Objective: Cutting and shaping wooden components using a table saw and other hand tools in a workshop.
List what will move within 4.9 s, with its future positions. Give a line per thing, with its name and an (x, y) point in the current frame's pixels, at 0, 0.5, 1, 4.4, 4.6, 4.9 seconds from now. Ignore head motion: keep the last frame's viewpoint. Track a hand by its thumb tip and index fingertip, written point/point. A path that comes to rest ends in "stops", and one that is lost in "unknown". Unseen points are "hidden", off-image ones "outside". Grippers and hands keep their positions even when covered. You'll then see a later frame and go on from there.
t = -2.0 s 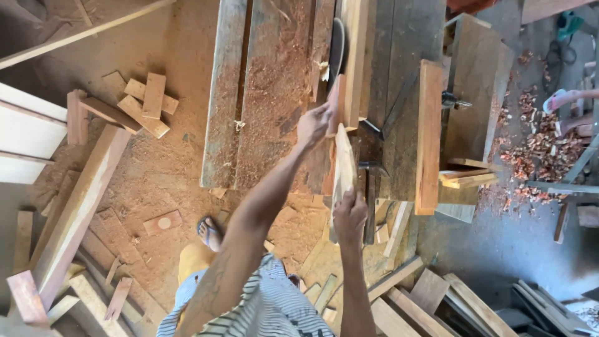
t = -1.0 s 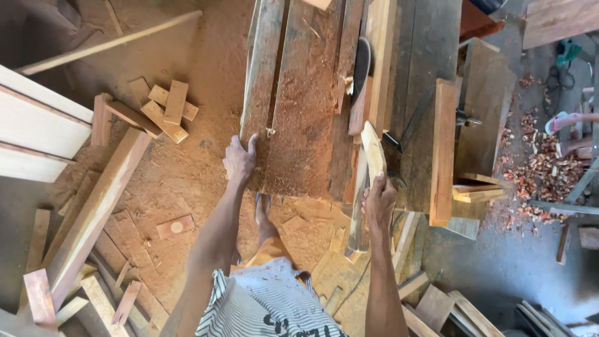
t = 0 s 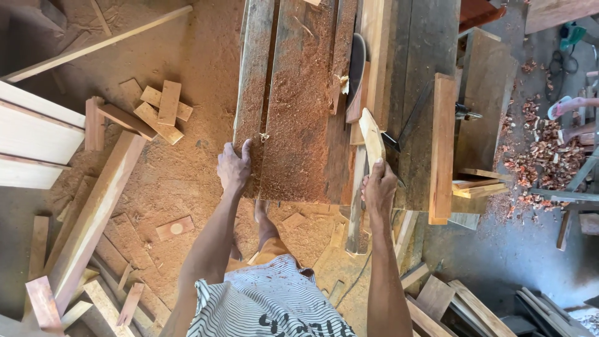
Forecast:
long pale wooden push stick: (373, 142) (375, 134) (377, 128) hidden (434, 215) (435, 242)
short reddish wooden block: (358, 94) (360, 87) (363, 80) hidden hidden hidden
short light-brown wooden block: (313, 2) (313, 2) (313, 2) (266, 23) (277, 95) (321, 141)
left hand: (249, 141)/(235, 153) (250, 142)/(236, 155) (251, 142)/(237, 155) (269, 32)/(267, 23) (290, 76)/(270, 59) (319, 103)/(292, 83)
right hand: (381, 159)/(367, 170) (383, 151)/(371, 154) (386, 145)/(374, 149) unknown

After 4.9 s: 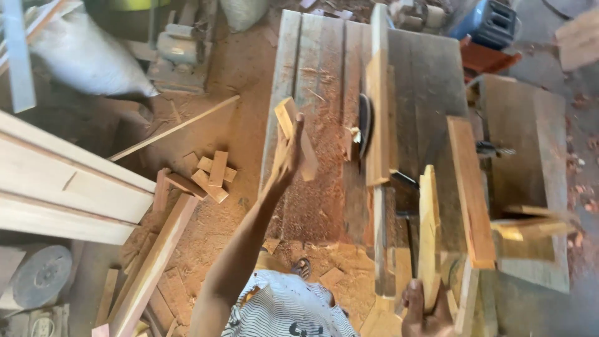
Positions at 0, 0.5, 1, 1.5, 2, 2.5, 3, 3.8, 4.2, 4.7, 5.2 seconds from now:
long pale wooden push stick: (429, 236) (449, 293) (430, 292) (401, 260) (390, 242) (386, 234) (384, 230) (379, 224) (376, 222) (371, 218) (368, 214)
short light-brown wooden block: (296, 139) (374, 175) (380, 198) (382, 184) (375, 178) (371, 172) (370, 169) (363, 168) (360, 166) (357, 165) (357, 161)
left hand: (300, 119)/(284, 114) (360, 187)/(352, 180) (373, 212)/(365, 199) (375, 196)/(370, 182) (373, 192)/(367, 180) (372, 189)/(366, 178) (371, 185)/(367, 175) (366, 181)/(366, 181) (365, 178)/(364, 178) stops
right hand: (416, 281)/(415, 277) (440, 336)/(450, 321) outside/(428, 324) (411, 299)/(400, 290) (397, 276)/(391, 273) (395, 265)/(385, 265) (392, 258)/(383, 266) (388, 248)/(380, 260) (386, 249)/(378, 263) (380, 241)/(370, 252) (376, 238)/(367, 250)

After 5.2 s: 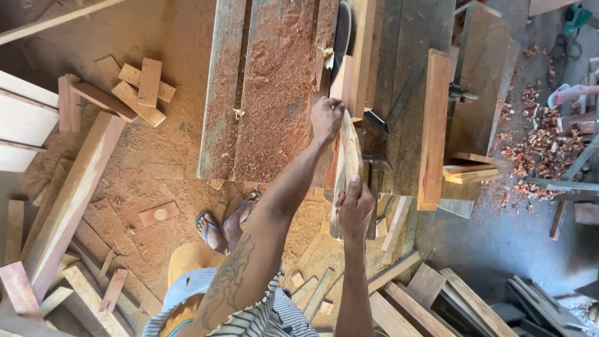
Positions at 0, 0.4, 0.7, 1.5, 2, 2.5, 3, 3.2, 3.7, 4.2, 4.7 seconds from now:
long pale wooden push stick: (350, 150) (349, 146) (353, 144) (352, 137) (358, 127) (357, 117) (355, 107) (356, 132) (363, 117) (365, 103) (365, 94)
short light-brown wooden block: (343, 84) (340, 85) (341, 90) (341, 79) (344, 70) (336, 65) (332, 82) (335, 78) (343, 67) (351, 55) (350, 45)
left hand: (342, 104)/(341, 103) (340, 104)/(340, 102) (269, 102)/(261, 84) (222, 108)/(207, 123) (226, 104)/(214, 117) (224, 96)/(214, 108) (222, 90)/(212, 102) (227, 79)/(214, 89) (224, 95)/(206, 103) (228, 99)/(215, 117) (227, 98)/(213, 117)
right hand: (356, 177)/(343, 189) (354, 170)/(341, 185) (359, 166)/(345, 176) (358, 161)/(345, 173) (367, 154)/(353, 163) (369, 139)/(358, 149) (366, 131)/(354, 139) (375, 129)/(359, 133) (363, 135)/(361, 128) (373, 126)/(361, 129) (374, 115)/(361, 123)

